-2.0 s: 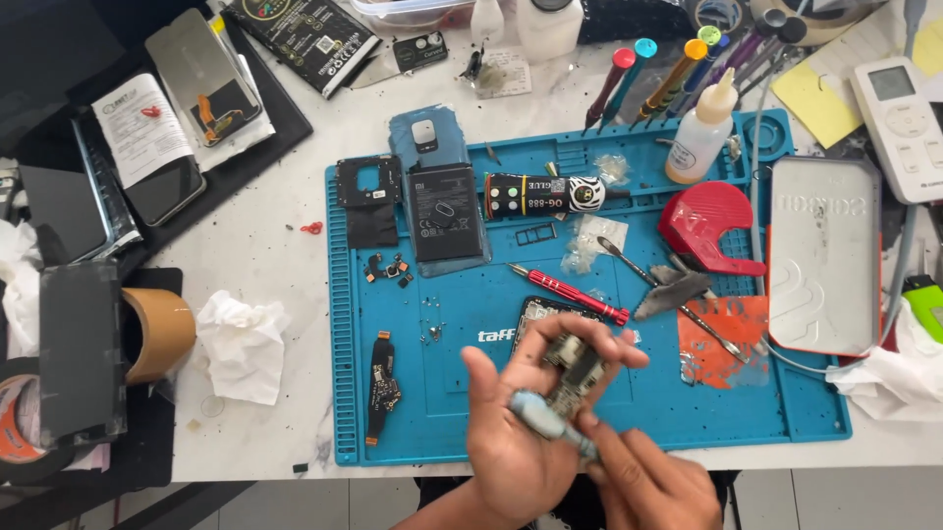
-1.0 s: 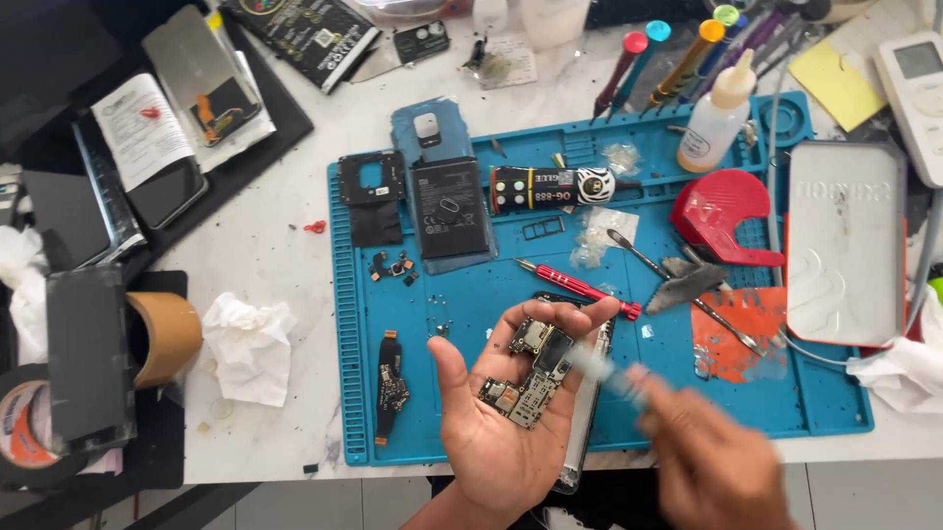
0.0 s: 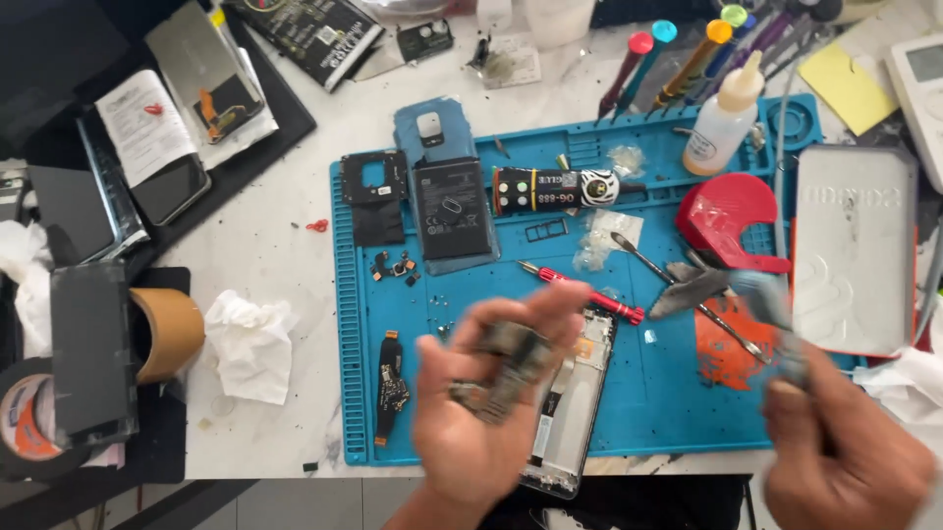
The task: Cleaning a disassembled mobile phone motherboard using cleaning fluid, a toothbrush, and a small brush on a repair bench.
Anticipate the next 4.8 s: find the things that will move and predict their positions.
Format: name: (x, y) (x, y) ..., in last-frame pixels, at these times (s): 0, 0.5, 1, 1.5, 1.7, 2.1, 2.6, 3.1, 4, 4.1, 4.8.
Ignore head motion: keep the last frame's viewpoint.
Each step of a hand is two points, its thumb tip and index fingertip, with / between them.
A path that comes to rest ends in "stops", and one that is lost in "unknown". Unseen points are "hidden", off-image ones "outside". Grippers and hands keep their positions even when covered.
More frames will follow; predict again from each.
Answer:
phone motherboard: (502, 370) (326, 292) (354, 190) (375, 189) stops
blue-green toothbrush: (788, 361) (727, 349) (707, 357) (709, 366) (689, 381) (638, 392) (667, 387) (671, 400) (621, 393) (617, 402) (601, 403)
phone frame with screen assembly: (567, 400) (567, 400) (567, 400) (567, 400) (567, 400) (567, 400) (554, 378) (581, 409) (583, 444) (585, 444) (575, 443)
left hand: (420, 343)/(523, 318) (386, 292)/(322, 220) (410, 236)/(365, 144) (432, 251)/(412, 210) (537, 397)/(519, 358) (534, 372)/(526, 371) (539, 396)/(491, 311) (582, 411)/(559, 330) (577, 431)/(572, 334) stops
right hand: (792, 374)/(798, 333) (726, 372)/(737, 335) (706, 379)/(715, 344) (702, 381)/(710, 348) (657, 395)/(666, 355) (610, 408)/(618, 364) (628, 401)/(629, 358) (633, 412)/(629, 379) (604, 377)/(607, 356) (607, 378)/(609, 361) (605, 377)/(613, 361)

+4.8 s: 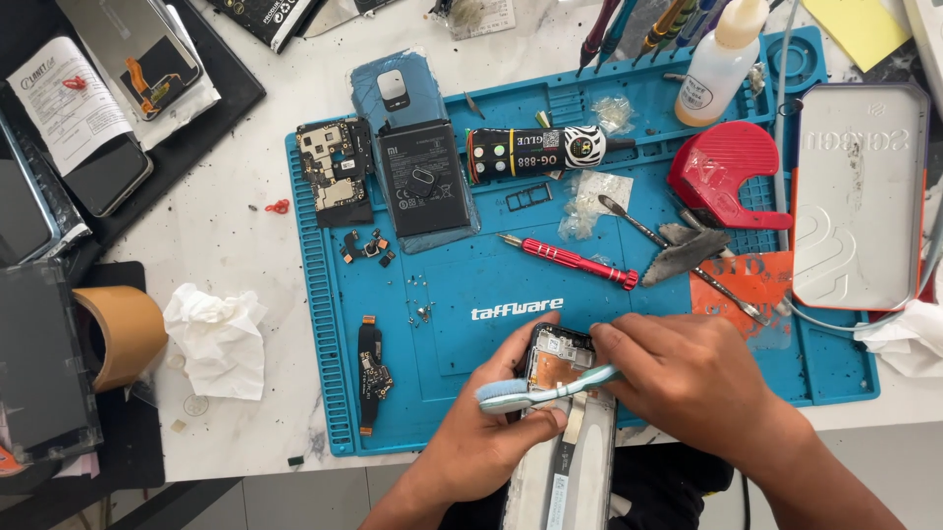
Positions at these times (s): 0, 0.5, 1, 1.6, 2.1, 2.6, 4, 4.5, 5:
blue-green toothbrush: (592, 378) (598, 380) (599, 382) (610, 391) (629, 318) (597, 323) stops
phone frame with screen assembly: (563, 439) (557, 441) (550, 436) (543, 431) (517, 421) (514, 386) (519, 388) (523, 392) (536, 448)
cream-handled craft knife: hidden hidden hidden hidden hidden (834, 295) (938, 347) (695, 354) (716, 339)
left hand: (570, 409)/(558, 314) (568, 408)/(561, 312) (567, 412)/(568, 311) (550, 404)/(569, 311) (498, 410)/(523, 315) (485, 382)/(517, 307) (498, 365)/(531, 310) (509, 375)/(544, 321) (491, 467)/(593, 339)
right hand: (595, 352)/(604, 335) (605, 358)/(599, 344) (610, 379)/(602, 351) (621, 385)/(595, 346) (654, 337)/(627, 310) (782, 270)/(783, 261) (941, 378)/outside (602, 340)/(612, 325) (655, 349)/(656, 329)

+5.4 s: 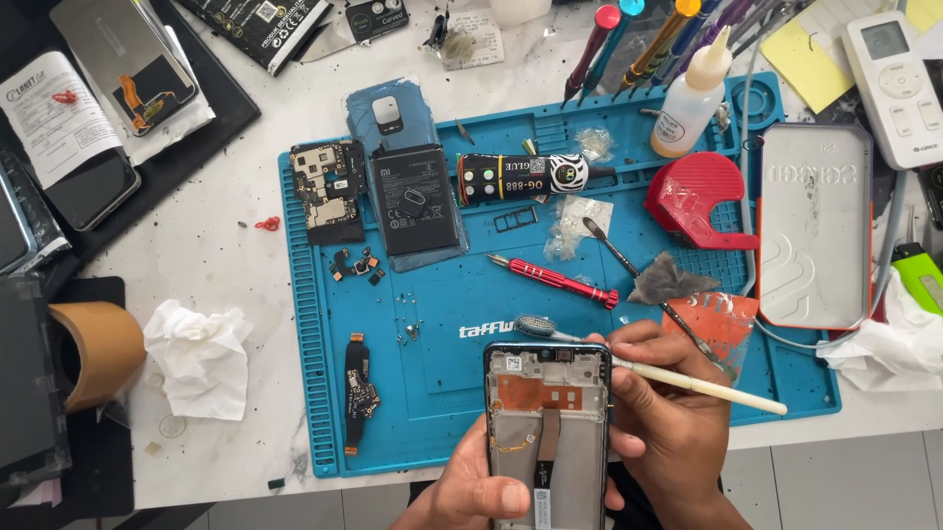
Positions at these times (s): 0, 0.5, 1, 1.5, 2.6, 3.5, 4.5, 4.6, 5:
phone frame with screen assembly: (547, 453) (526, 443) (554, 448) (552, 443) (554, 434) (541, 422) (537, 410) (537, 412) (538, 402)
cream-handled craft knife: (690, 384) (722, 386) (720, 457) (712, 447) (670, 440) (607, 277) (470, 241) (467, 234) (488, 238)
left hand: (522, 479)/(601, 383) (534, 471)/(528, 321) (549, 467)/(556, 356) (548, 456)/(568, 384) (490, 394)/(582, 384) (487, 370)/(585, 376) (481, 366)/(589, 382) (484, 365)/(592, 382) (522, 382)/(505, 377)
right hand: (617, 370)/(620, 354) (661, 381)/(663, 363) (604, 415)/(628, 394) (588, 394)/(610, 378) (574, 379)/(588, 364) (514, 320)/(511, 304) (425, 286)/(435, 286) (422, 283)/(436, 284) (433, 295)/(432, 295)

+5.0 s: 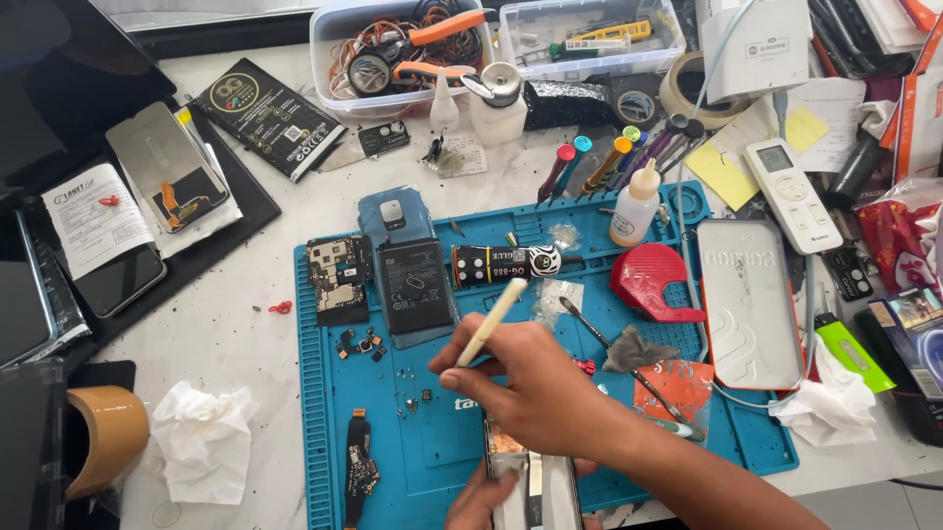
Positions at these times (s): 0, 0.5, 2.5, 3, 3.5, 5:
phone frame with screen assembly: (532, 478) (549, 423) (558, 404) stops
cream-handled craft knife: (488, 324) (733, 416) (615, 482) (606, 491) (617, 511) (618, 517)
left hand: (516, 458)/(498, 454) (560, 421)/(530, 356) (521, 408)/(524, 440) (570, 441)/(563, 452) (597, 485)/(590, 482) (611, 501)/(598, 504)
right hand: (443, 375)/(441, 374) (612, 400)/(618, 380) (611, 508)/(590, 472) (605, 508)/(584, 472) (618, 524)/(597, 477) outside/(590, 489)

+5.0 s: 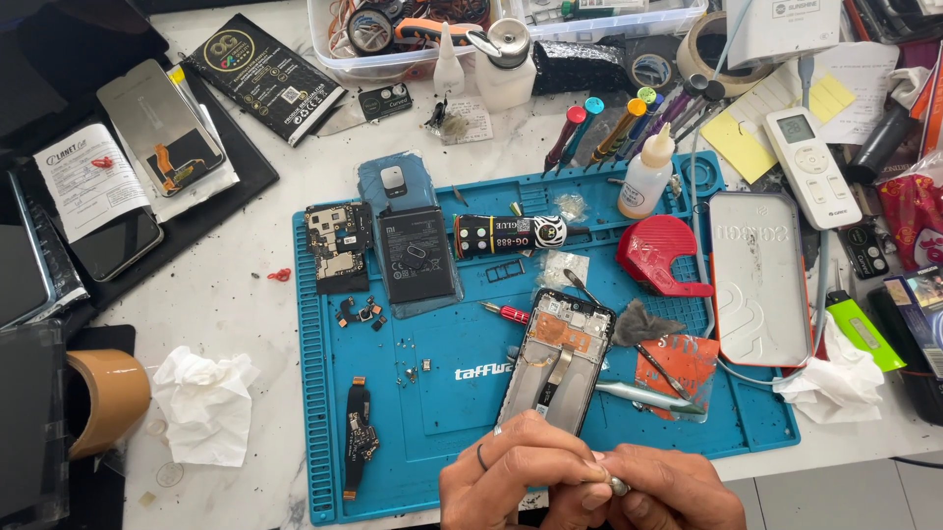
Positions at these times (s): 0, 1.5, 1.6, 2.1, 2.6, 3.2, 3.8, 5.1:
cream-handled craft knife: (617, 486) (631, 450) (628, 452) (642, 465) (636, 476) (637, 475) (639, 486) (524, 452)
left hand: (611, 469)/(598, 472) (574, 410)/(565, 411) (565, 405)/(557, 401) (641, 526)/(613, 462) (620, 490)/(635, 497) (620, 486)/(637, 522) (621, 498)/outside (524, 455)/(552, 442)
right hand: (625, 500)/(589, 459) (634, 455)/(623, 449) (628, 459)/(623, 450) (691, 457)/(669, 450) (692, 460)/(658, 450) (687, 457)/(674, 450) (697, 463)/(655, 452) (559, 405)/(586, 415)

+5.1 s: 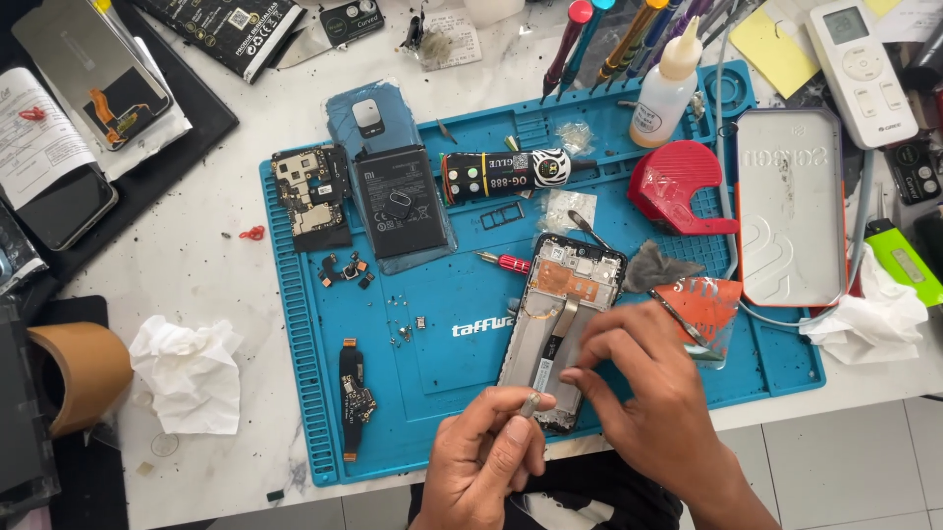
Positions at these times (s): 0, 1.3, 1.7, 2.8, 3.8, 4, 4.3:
cream-handled craft knife: (526, 411) (596, 492) (592, 491) (591, 453) (591, 440) (593, 439) (589, 431)
left hand: (525, 414)/(555, 398) (586, 490)/(595, 480) (580, 492)/(596, 473) (581, 462)/(597, 440) (588, 445)/(606, 453) (593, 445)/(608, 456) (588, 436)/(604, 443)
right hand: (563, 360)/(592, 370) (645, 488)/(665, 464) (637, 490)/(658, 470) (618, 452)/(641, 446) (619, 431)/(621, 426) (618, 432)/(621, 431) (615, 417)/(614, 419)

